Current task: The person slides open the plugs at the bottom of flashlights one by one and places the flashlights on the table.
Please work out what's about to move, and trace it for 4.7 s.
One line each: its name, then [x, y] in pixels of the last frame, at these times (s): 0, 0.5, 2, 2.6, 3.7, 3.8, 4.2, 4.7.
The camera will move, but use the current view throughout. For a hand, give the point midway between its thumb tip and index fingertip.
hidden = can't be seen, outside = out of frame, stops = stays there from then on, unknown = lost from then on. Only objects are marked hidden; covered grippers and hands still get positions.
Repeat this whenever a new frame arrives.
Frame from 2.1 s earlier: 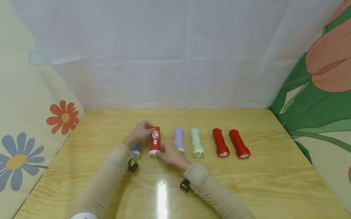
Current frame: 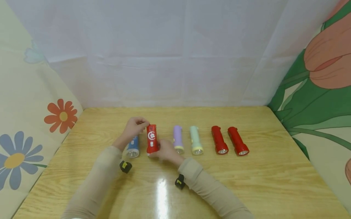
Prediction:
left hand: [149, 124] [150, 125] [149, 131] [149, 133] stops

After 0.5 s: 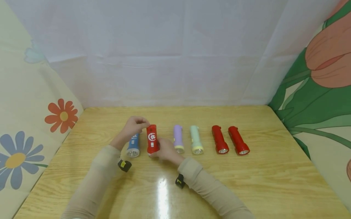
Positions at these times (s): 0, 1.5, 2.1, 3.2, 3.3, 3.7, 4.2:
left hand: [150, 125] [149, 131] [149, 133] stops

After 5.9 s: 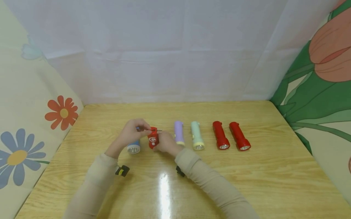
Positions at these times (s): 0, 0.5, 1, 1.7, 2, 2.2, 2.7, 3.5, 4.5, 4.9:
left hand: [152, 132] [153, 133] [153, 132] [152, 129] [152, 126] [153, 126] [154, 126] stops

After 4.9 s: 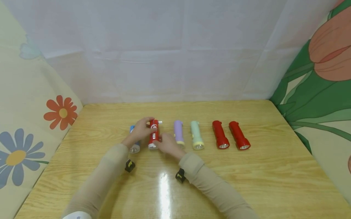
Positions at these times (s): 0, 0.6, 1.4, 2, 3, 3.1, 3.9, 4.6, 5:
left hand: [155, 124] [155, 126] [155, 124] [151, 124] [151, 131] [153, 129] [165, 121] [172, 120] [175, 119]
right hand: [156, 143] [156, 142] [157, 142] [164, 144] [205, 141] [206, 141] [199, 137] [187, 139] [184, 142]

